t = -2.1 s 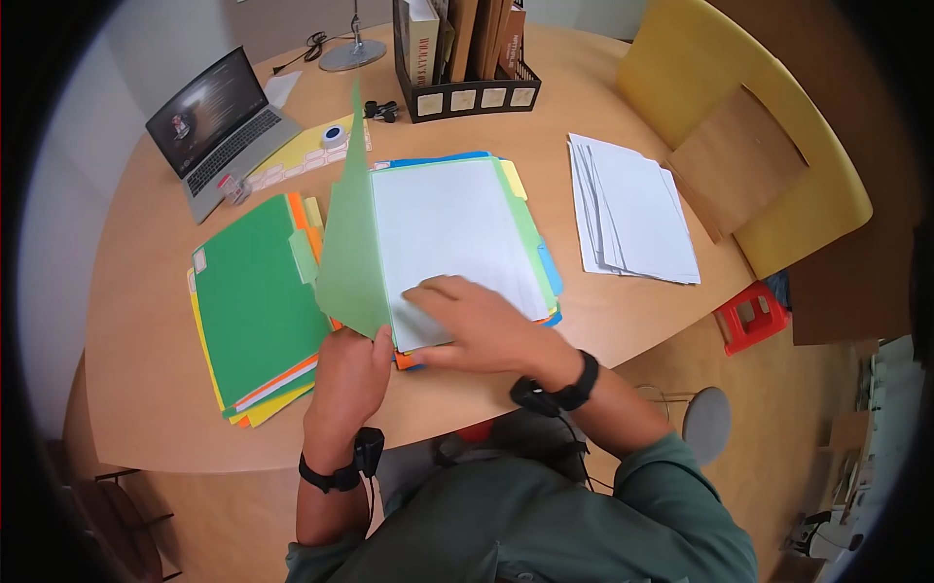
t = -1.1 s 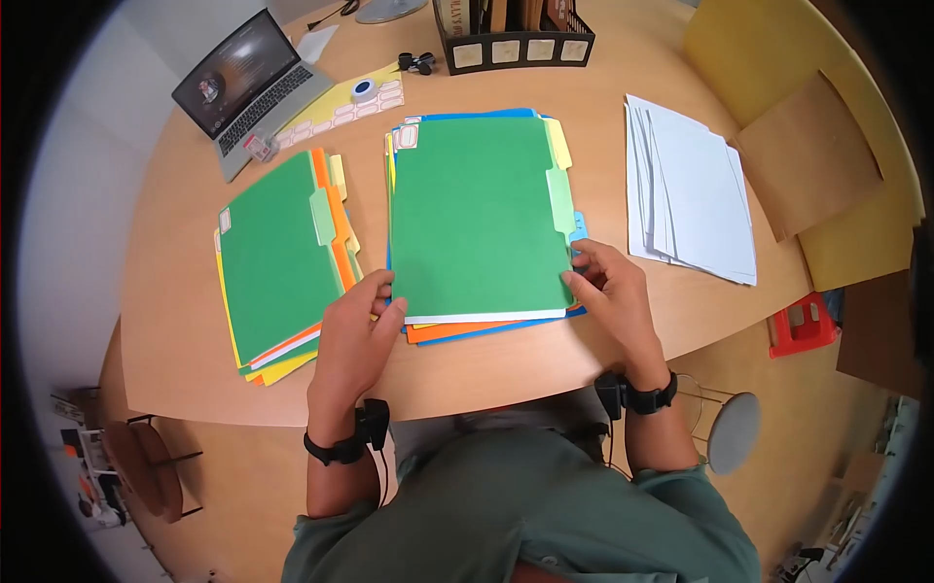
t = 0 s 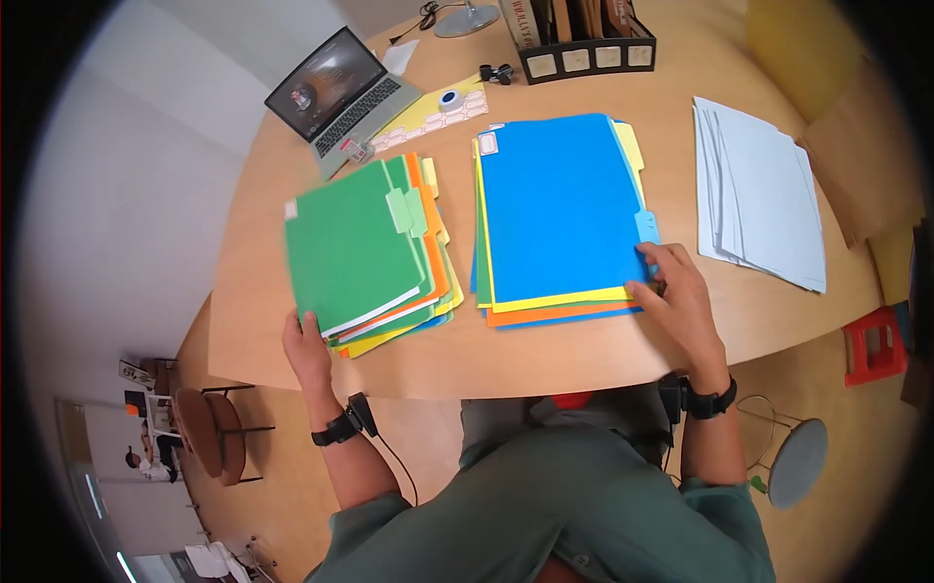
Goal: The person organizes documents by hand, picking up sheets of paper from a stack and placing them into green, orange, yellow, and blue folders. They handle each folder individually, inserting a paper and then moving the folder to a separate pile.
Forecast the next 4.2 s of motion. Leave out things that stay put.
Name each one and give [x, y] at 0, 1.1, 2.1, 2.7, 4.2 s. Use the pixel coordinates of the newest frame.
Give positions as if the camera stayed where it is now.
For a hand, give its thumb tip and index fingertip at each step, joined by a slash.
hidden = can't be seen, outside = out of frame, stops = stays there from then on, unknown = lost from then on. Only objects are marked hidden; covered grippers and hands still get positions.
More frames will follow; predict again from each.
blue folder: [562, 211] [568, 205] [556, 219] [513, 215] [536, 214]
white paper sheet: [766, 194] [766, 194] [773, 198] [648, 194] [584, 230]
left hand: [310, 313]/[315, 307] [545, 306]/[511, 254] [482, 275]/[473, 288] [476, 280]/[471, 292] [501, 305]/[489, 279]
right hand: [636, 285]/[643, 249] [642, 266]/[640, 247] [756, 254]/[764, 236] [596, 254]/[595, 235] [719, 212]/[653, 207]

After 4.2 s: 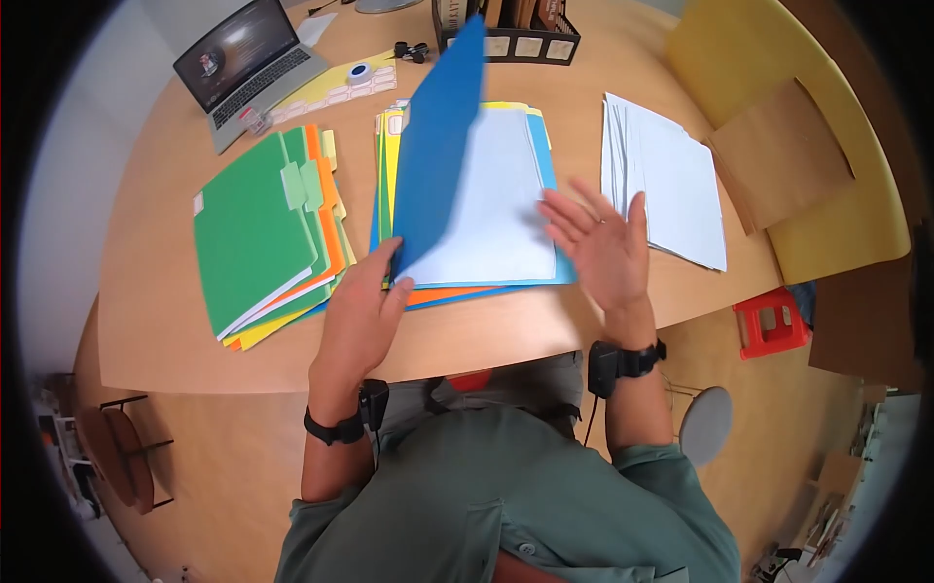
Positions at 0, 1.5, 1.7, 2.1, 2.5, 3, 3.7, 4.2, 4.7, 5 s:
blue folder: [445, 187] [259, 202] [255, 225] [267, 228] stops
left hand: [406, 279]/[392, 254] [203, 288]/[209, 275] [199, 301]/[192, 291] [399, 284]/[384, 247] [419, 290]/[403, 240] [421, 272]/[406, 254] [405, 261]/[400, 259] [429, 283]/[403, 272] [428, 276]/[406, 267] [428, 275]/[407, 267]
right hand: [633, 191]/[564, 185] [552, 260]/[557, 235] [552, 261]/[557, 235] [551, 261]/[565, 220] [545, 268]/[565, 219] [548, 256]/[559, 233] [548, 257]/[559, 229] stops

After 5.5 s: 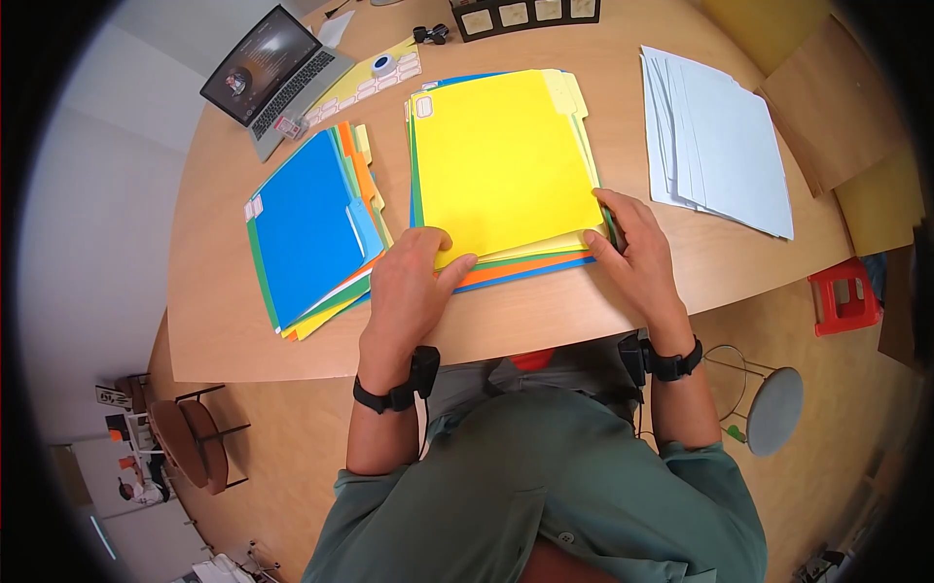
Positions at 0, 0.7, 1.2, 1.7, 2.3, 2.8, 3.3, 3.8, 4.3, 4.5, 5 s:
left hand: [465, 261]/[441, 250] [458, 251]/[440, 249] [458, 252]/[438, 248] [457, 252]/[437, 250] [455, 251]/[439, 249] [456, 251]/[437, 250] [454, 249]/[438, 249] [452, 247]/[438, 248] [451, 246]/[437, 249] [452, 252]/[437, 244] [460, 265]/[439, 238]

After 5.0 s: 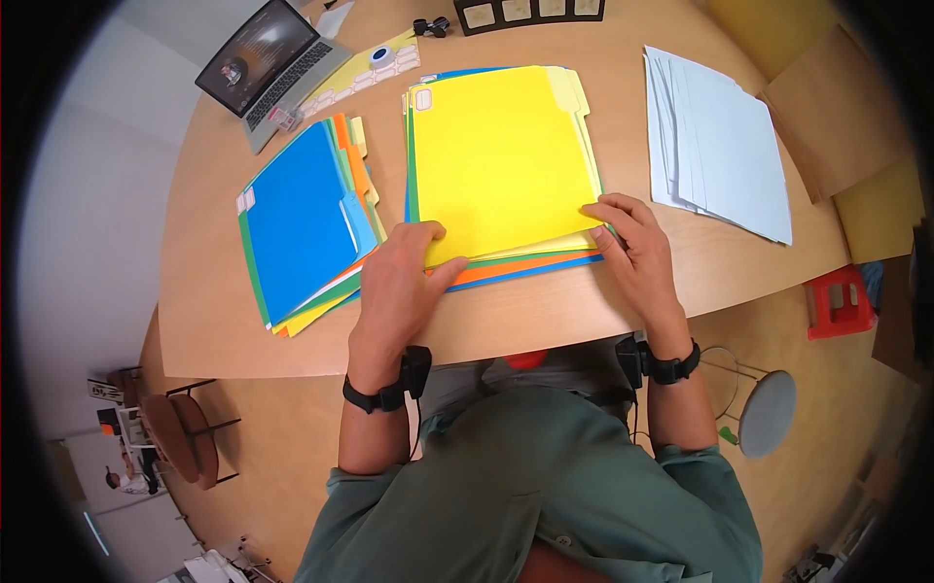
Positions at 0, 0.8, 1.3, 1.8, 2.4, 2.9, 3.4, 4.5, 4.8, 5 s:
yellow folder: [502, 160] [494, 164] [424, 174] stops
left hand: [456, 263]/[435, 234] [414, 237]/[408, 247] [361, 260]/[375, 279] [388, 272]/[395, 301] [404, 279]/[404, 293] [411, 279]/[408, 285] [414, 282]/[409, 267] [419, 281]/[417, 284] stops

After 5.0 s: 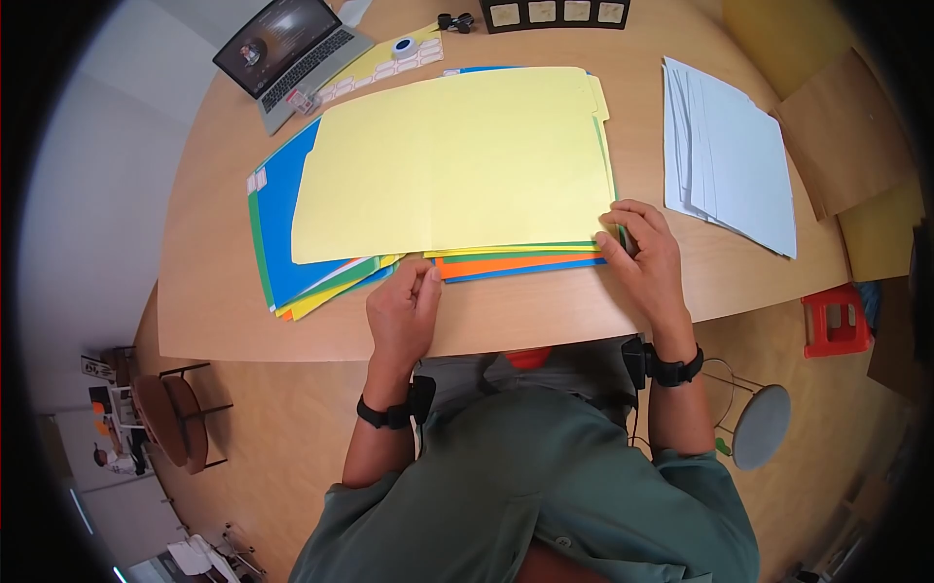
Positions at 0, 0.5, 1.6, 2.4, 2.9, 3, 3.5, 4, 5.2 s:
yellow folder: [448, 165] [444, 165] [443, 163] [442, 166] [432, 163] [434, 161] [435, 159] [445, 157] [489, 147]
left hand: [433, 271]/[429, 273] [435, 271]/[430, 272] [462, 283]/[444, 236] [461, 287]/[443, 238] [462, 291]/[443, 239] [462, 292]/[444, 240] [465, 291]/[448, 238] [466, 293]/[451, 238] [432, 232]/[429, 217]
right hand: [602, 239]/[608, 219] [602, 240]/[609, 220] [600, 237]/[618, 191] [611, 235]/[614, 206] [613, 232]/[619, 202] [615, 231]/[621, 202] [624, 233]/[628, 205] [602, 233]/[608, 206] [608, 237]/[607, 215]

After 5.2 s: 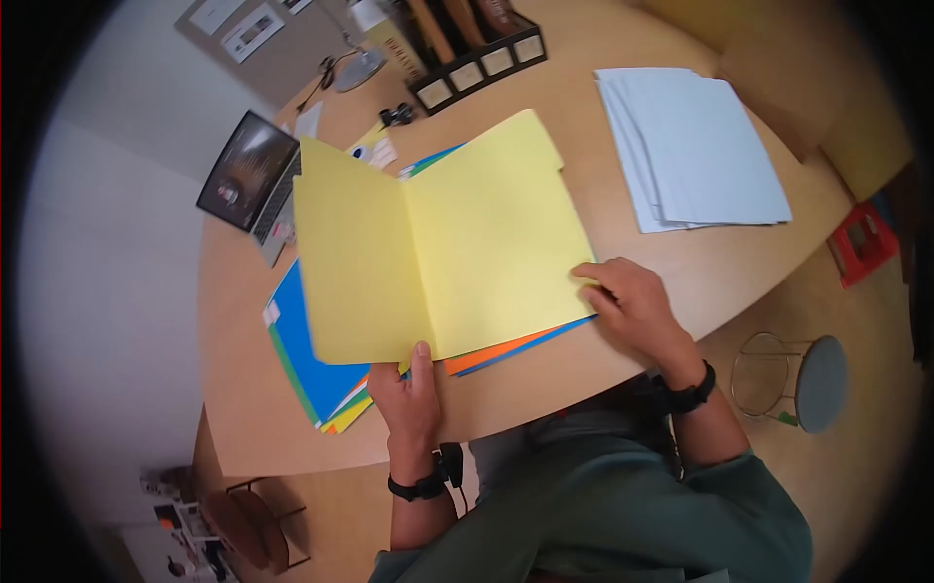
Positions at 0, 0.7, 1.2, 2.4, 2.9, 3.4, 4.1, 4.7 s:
yellow folder: [435, 255] [488, 251] [482, 254] [460, 257] [410, 287] [391, 292] [392, 291] [398, 287]
white paper sheet: [702, 149] [690, 143] [686, 137] [669, 137] [531, 238] [481, 240] [491, 256] [493, 254]
left hand: [415, 346]/[409, 333] [446, 353]/[445, 333] [444, 355]/[441, 333] [432, 352]/[430, 341] [410, 369]/[418, 370] stops
right hand: [573, 293]/[565, 273] [678, 217]/[692, 179] [671, 210]/[684, 189] [689, 175]/[687, 154] [527, 328]/[493, 306] [485, 331]/[451, 314] [534, 315]/[535, 266] [562, 303]/[559, 269]

